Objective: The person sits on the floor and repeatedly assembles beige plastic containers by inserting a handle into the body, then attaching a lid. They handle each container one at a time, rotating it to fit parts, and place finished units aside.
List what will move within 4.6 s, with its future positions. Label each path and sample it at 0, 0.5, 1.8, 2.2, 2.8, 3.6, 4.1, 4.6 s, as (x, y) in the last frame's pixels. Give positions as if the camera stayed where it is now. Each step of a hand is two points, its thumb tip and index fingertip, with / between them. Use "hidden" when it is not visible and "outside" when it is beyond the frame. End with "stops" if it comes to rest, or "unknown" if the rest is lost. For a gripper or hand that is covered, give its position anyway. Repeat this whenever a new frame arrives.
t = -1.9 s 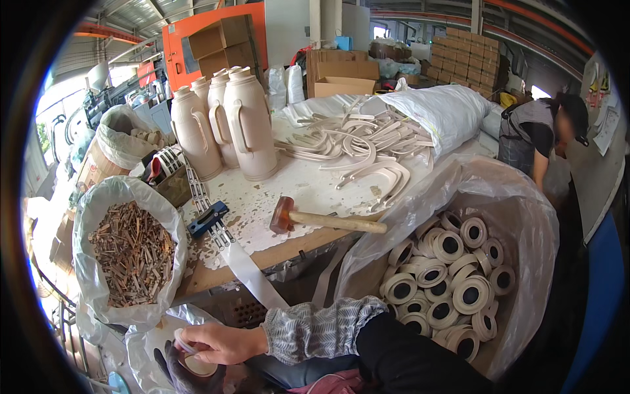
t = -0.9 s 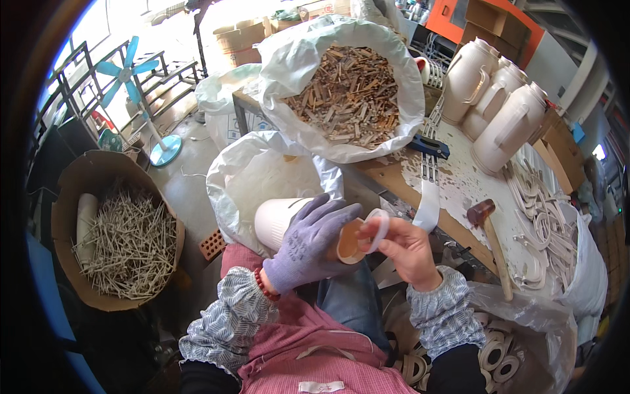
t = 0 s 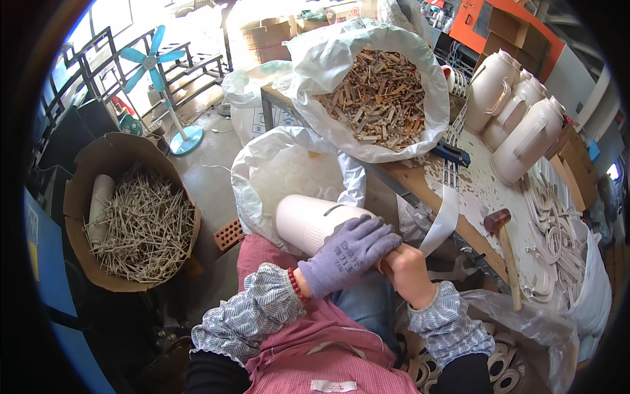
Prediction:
beige thermos body: (320, 227) (299, 219) (333, 320) (326, 322) (331, 319) (326, 308) (319, 311) (311, 311)
small copper trim strip: hidden hidden (317, 260) (317, 280) hidden hidden hidden hidden
small copper trim strip: hidden hidden hidden hidden hidden (366, 146) (308, 265) (308, 281)
left hand: (381, 268)/(396, 238) (278, 253)/(240, 227) (311, 273)/(311, 255) (311, 290)/(318, 271) (319, 280)/(317, 277) (293, 272)/(298, 254) (298, 258)/(301, 254) (298, 340)/(286, 309)
right hand: (379, 263)/(380, 263) (422, 225)/(413, 221) (324, 263)/(322, 256) (333, 284)/(329, 275) (332, 282)/(331, 273) (377, 147)/(373, 145) (313, 274)/(296, 260) (318, 299)/(307, 284)

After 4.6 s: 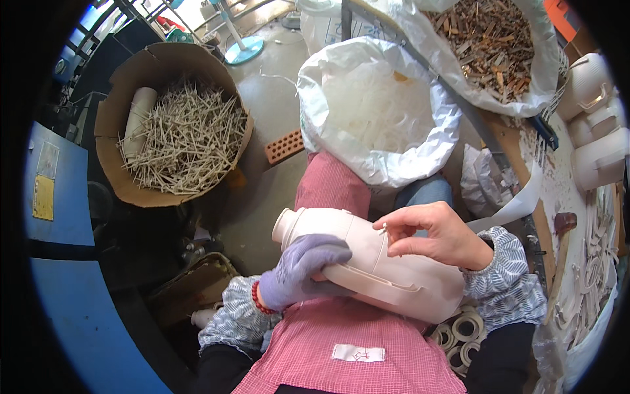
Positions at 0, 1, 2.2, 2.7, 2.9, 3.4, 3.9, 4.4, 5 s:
beige thermos body: (372, 264) (425, 265) (474, 205) (428, 209) (410, 190) (347, 144) (345, 178) (375, 178) (414, 231)
small copper trim strip: hidden hidden (508, 165) (453, 151) (419, 122) (314, 85) (310, 125) (333, 103) (464, 196)
round beige base cap: hidden hidden hidden (447, 306) (486, 305) (384, 304) (469, 175) (470, 191) hidden
left hand: (345, 292)/(346, 257) (363, 262)/(380, 224) (443, 127)/(457, 116) (390, 122)/(402, 134) (343, 118)/(366, 128) (233, 143)/(249, 138) (238, 173)/(251, 177) (249, 162)/(253, 149) (343, 173)/(372, 142)
right hand: (389, 254)/(379, 231) (420, 275)/(427, 255) (558, 264)/(555, 269) (443, 303)/(454, 311) (469, 313)/(494, 307) (389, 325)/(381, 300) (467, 202)/(475, 176) (457, 212)/(465, 193) (566, 309)/(565, 310)

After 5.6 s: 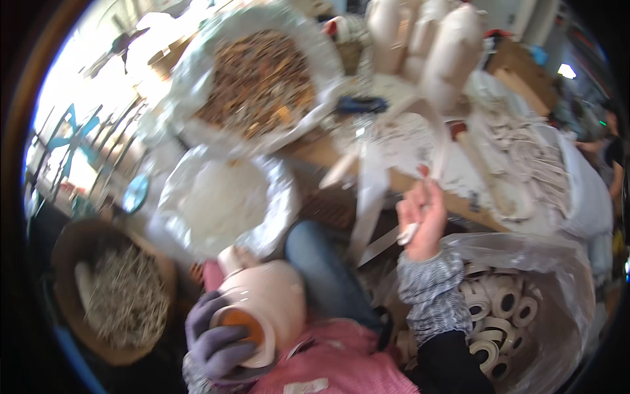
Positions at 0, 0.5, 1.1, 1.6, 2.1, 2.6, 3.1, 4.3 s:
beige thermos body: (261, 307) (254, 322) (277, 342) (286, 338) (237, 314) (449, 70) (447, 54) (447, 54)
beige U-shaped carry handle: (418, 113) (244, 180) (229, 236) (225, 235) (130, 364) hidden hidden hidden
blue utility knife: (361, 105) (361, 105) (361, 105) (361, 105) (361, 105) (361, 105) (362, 103) (356, 134)
white strip of sticker labels: (368, 148) (368, 148) (368, 148) (368, 148) (368, 148) (368, 148) (368, 148) (369, 175)
left hand: (276, 348)/(254, 342) (282, 372)/(263, 370) (230, 320)/(240, 305) (232, 320)/(240, 301) (155, 323)/(146, 317) (276, 286)/(287, 270) (363, 225)/(357, 204) (362, 269)/(361, 269)
right hand: (438, 178)/(428, 165) (293, 248)/(277, 233) (295, 289)/(281, 269) (295, 279)/(284, 272) (243, 253)/(224, 229) (455, 78)/(462, 77) (378, 112)/(385, 97) (364, 133)/(362, 110)

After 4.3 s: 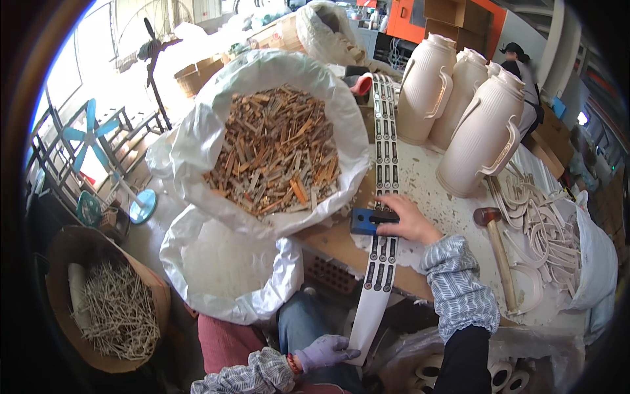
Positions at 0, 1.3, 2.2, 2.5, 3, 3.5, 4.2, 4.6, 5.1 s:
blue utility knife: (374, 222) (392, 191) stops
white strip of sticker labels: (381, 264) (392, 244) stops
small black sticker label: hidden (391, 254) (260, 327) (266, 330) (263, 350) (237, 353) (232, 330) (227, 324) hidden
beige thermos body: hidden hidden hidden hidden (122, 377) (236, 352) (235, 346) (245, 351) (239, 388)
left hand: (358, 351)/(356, 347) outside outside outside unknown
right hand: (382, 217)/(384, 191) (401, 254)/(401, 251) (262, 329)/(258, 326) (268, 334)/(266, 327) (286, 351)/(288, 345) (246, 350)/(250, 348) (243, 324)/(247, 323) (225, 322)/(240, 312) (247, 363)/(244, 350)

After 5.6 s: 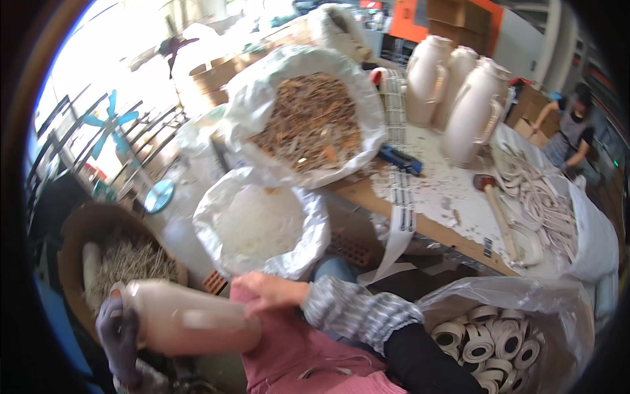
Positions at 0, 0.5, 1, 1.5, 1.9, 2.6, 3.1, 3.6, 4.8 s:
beige thermos body: (187, 318) (183, 316) (141, 243) (273, 248) (273, 250) (257, 258) (281, 335) (300, 337) (320, 338)
translucent plastic ring: hidden hidden (304, 198) (359, 225) (304, 244) (306, 269) hidden hidden hidden
small copper trim strip: hidden hidden hidden hidden hidden hidden (333, 149) (316, 152) (298, 305)
left hand: (130, 313)/(130, 313) (111, 300)/(108, 296) (154, 266)/(134, 244) (324, 259)/(307, 209) (315, 266)/(302, 220) (312, 292)/(307, 253) (196, 336)/(190, 318) (276, 307)/(278, 301) (289, 310)/(289, 312)
right hand: (248, 312)/(235, 283) (287, 223)/(282, 214) (309, 206)/(311, 201) (353, 233)/(345, 226) (307, 259)/(299, 251) (309, 287)/(303, 279) (334, 151)/(338, 150) (323, 161)/(325, 156) (301, 237)/(300, 231)

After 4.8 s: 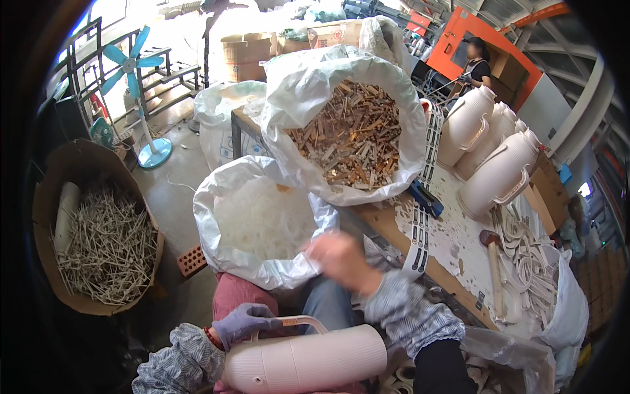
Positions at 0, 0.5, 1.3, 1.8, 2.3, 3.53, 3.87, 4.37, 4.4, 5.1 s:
small black sticker label: hidden hidden hidden hidden hidden (234, 332) (215, 304) (213, 315) (213, 316) (209, 335)
beige thermos body: (305, 359) (297, 338) (276, 342) (277, 344) (318, 352) (273, 317) (269, 274) (266, 306) (269, 321) (274, 319)
small copper trim strip: (287, 321) hidden hidden hidden hidden hidden hidden (231, 238) (246, 241) hidden
small copper trim strip: hidden (371, 163) (274, 354) hidden hidden hidden hidden hidden hidden hidden
round beige base cap: hidden hidden hidden hidden hidden (402, 367) (377, 274) (371, 263) (367, 261) (372, 331)
left hand: (278, 325)/(275, 326) (269, 371)/(273, 356) (266, 371)/(260, 347) (263, 363)/(264, 343) (252, 328)/(247, 298) (199, 246)/(210, 246) (162, 267)/(181, 264) (155, 325)/(151, 304) (161, 337)/(154, 314) (202, 312)/(193, 292)
right hand: (313, 254)/(313, 247) (365, 166)/(368, 166) (285, 359)/(280, 352) (281, 364)/(277, 349) (331, 335)/(329, 319) (415, 361)/(414, 353) (372, 300)/(384, 273) (384, 272)/(369, 260) (384, 267)/(368, 259) (361, 379)/(370, 359)

